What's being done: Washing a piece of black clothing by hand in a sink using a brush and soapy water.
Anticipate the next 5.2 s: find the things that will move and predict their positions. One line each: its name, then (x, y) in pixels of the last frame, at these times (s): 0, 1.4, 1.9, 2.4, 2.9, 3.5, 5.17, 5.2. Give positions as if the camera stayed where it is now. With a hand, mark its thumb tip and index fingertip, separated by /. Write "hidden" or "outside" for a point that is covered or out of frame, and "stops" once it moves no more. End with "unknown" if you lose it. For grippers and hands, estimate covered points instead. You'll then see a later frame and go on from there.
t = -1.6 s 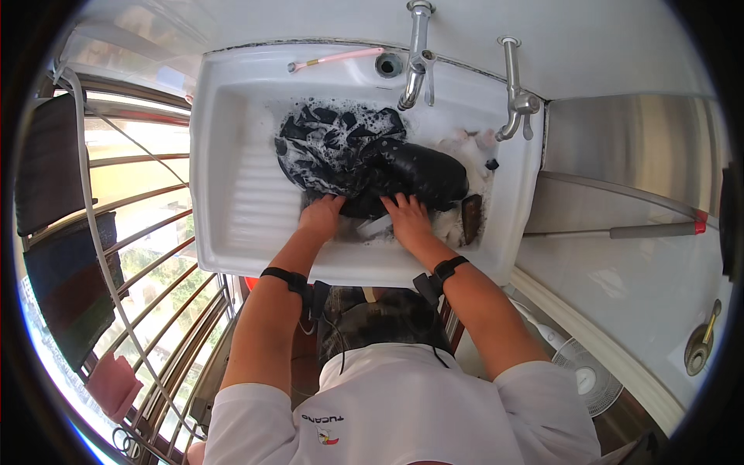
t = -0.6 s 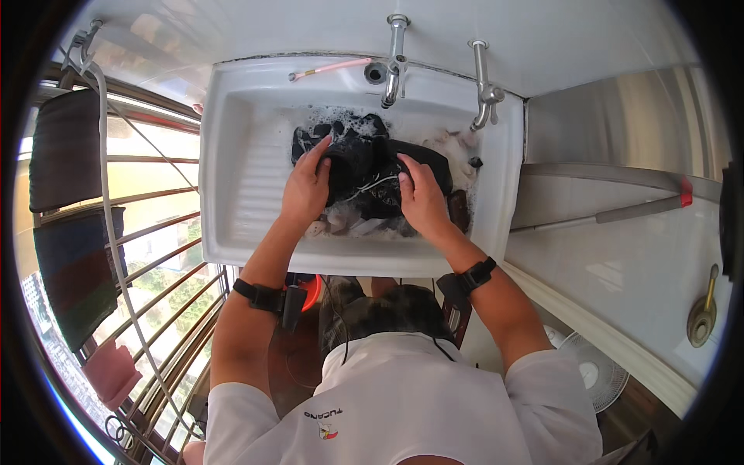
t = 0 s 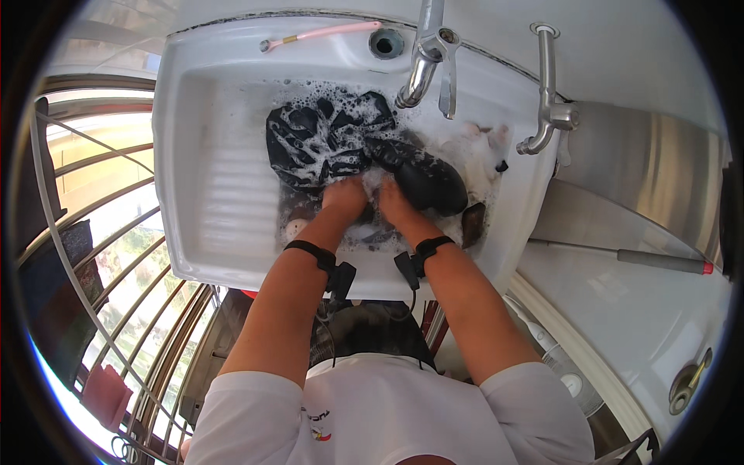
black wet garment: (355, 151) (643, 347) (572, 286) (370, 192) (370, 206) (370, 187) (345, 196) (349, 198)
left hand: (358, 188)/(358, 179) (347, 217)/(443, 201) (304, 94)/(316, 114) (384, 194)/(374, 210) (330, 194)/(369, 188) (279, 142)/(290, 131) (245, 163)/(258, 158) (246, 168)/(260, 163)

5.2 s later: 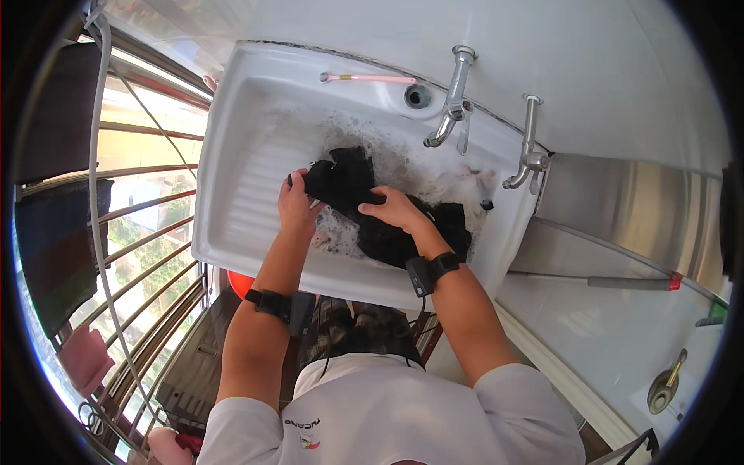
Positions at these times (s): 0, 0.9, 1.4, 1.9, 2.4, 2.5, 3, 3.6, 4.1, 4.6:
black wet garment: (374, 215) (391, 207) (371, 193) (375, 208) (391, 203) (395, 209) (404, 222) (399, 219) (406, 217) (390, 211)
left hand: (296, 169)/(305, 169) (337, 197)/(340, 196) (280, 175)/(267, 172) (337, 194)/(340, 193) (341, 204)/(343, 201) (340, 190)/(347, 195) (341, 172)/(349, 174) (337, 169)/(342, 173) (338, 162)/(347, 167) (326, 156)/(333, 151)
right hand: (364, 203)/(372, 193) (415, 179)/(403, 151) (360, 188)/(370, 163) (365, 186)/(360, 184) (363, 190)/(375, 170) (352, 191)/(362, 177) (343, 179)/(348, 193) (337, 196)/(343, 188) (353, 152)/(353, 161) (343, 211)/(354, 177)

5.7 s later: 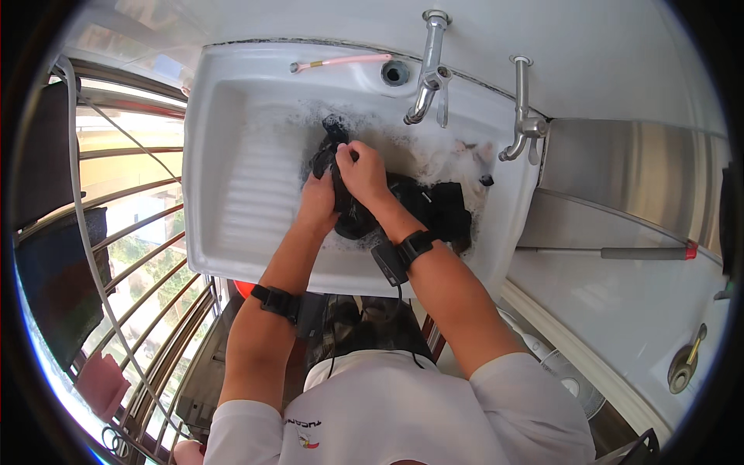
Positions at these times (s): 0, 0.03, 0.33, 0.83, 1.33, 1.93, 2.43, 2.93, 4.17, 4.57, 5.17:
black wet garment: (389, 198) (388, 198) (360, 193) (356, 182) (370, 192) (343, 176) (345, 174) (384, 211) (340, 166) (338, 177) (339, 178)
left hand: (332, 165)/(341, 159) (328, 163)/(336, 158) (265, 139)/(276, 135) (321, 173)/(324, 174) (328, 175)/(335, 173) (267, 143)/(269, 137) (352, 192)/(361, 202) (325, 205)/(331, 199) (339, 199)/(350, 203) (324, 187)/(335, 182) (300, 195)/(290, 183)
right hand: (338, 148)/(347, 154) (336, 147)/(346, 151) (338, 205)/(340, 183) (360, 186)/(364, 166) (315, 183)/(322, 185) (354, 185)/(371, 171) (378, 197)/(366, 175) (468, 203)/(463, 178) (368, 207)/(369, 186) (319, 227)/(324, 225) (368, 209)/(379, 192)

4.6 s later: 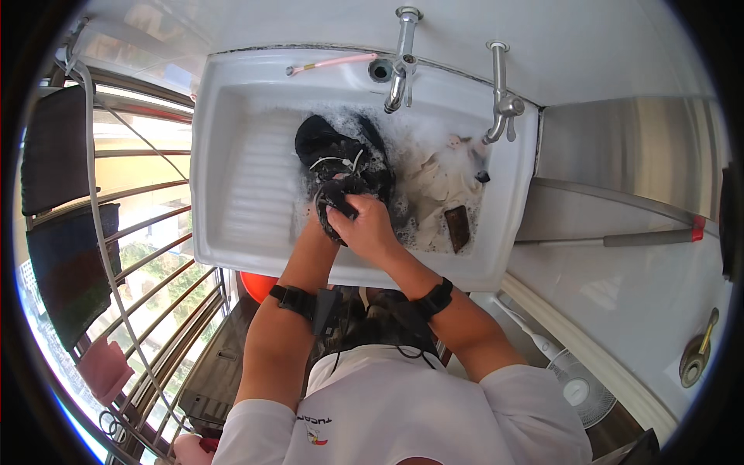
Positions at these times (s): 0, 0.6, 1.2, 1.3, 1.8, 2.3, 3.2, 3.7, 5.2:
black wet garment: (346, 169) (349, 171) (359, 176) (353, 171) (352, 186) (342, 189) (346, 174) (352, 175) (345, 180)
left hand: (335, 180)/(346, 176) (311, 185)/(303, 175) (350, 164)/(368, 168) (347, 171)/(362, 173) (316, 174)/(317, 177) (305, 193)/(302, 176) (338, 192)/(348, 198) (354, 189)/(355, 177) (307, 158)/(337, 157)
right hand: (325, 211)/(331, 211) (376, 202)/(388, 187) (365, 219)/(354, 204) (344, 212)/(342, 203) (403, 193)/(402, 189) (374, 201)/(379, 198) (358, 202)/(355, 191) (363, 189)/(369, 182) (334, 225)/(330, 206)

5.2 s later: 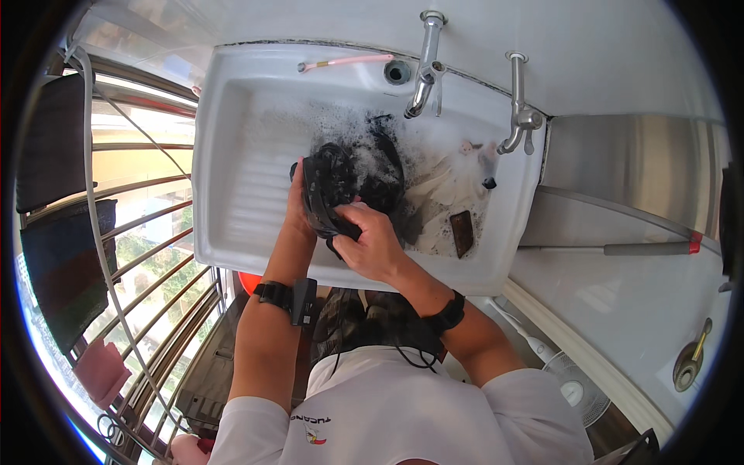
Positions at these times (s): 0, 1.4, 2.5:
black wet garment: (346, 184) (344, 180) (332, 163)
left hand: (306, 160)/(336, 159) (310, 169)/(327, 163) (342, 188)/(338, 189)
right hand: (336, 232)/(332, 212) (360, 211)/(358, 180) (353, 212)/(370, 179)

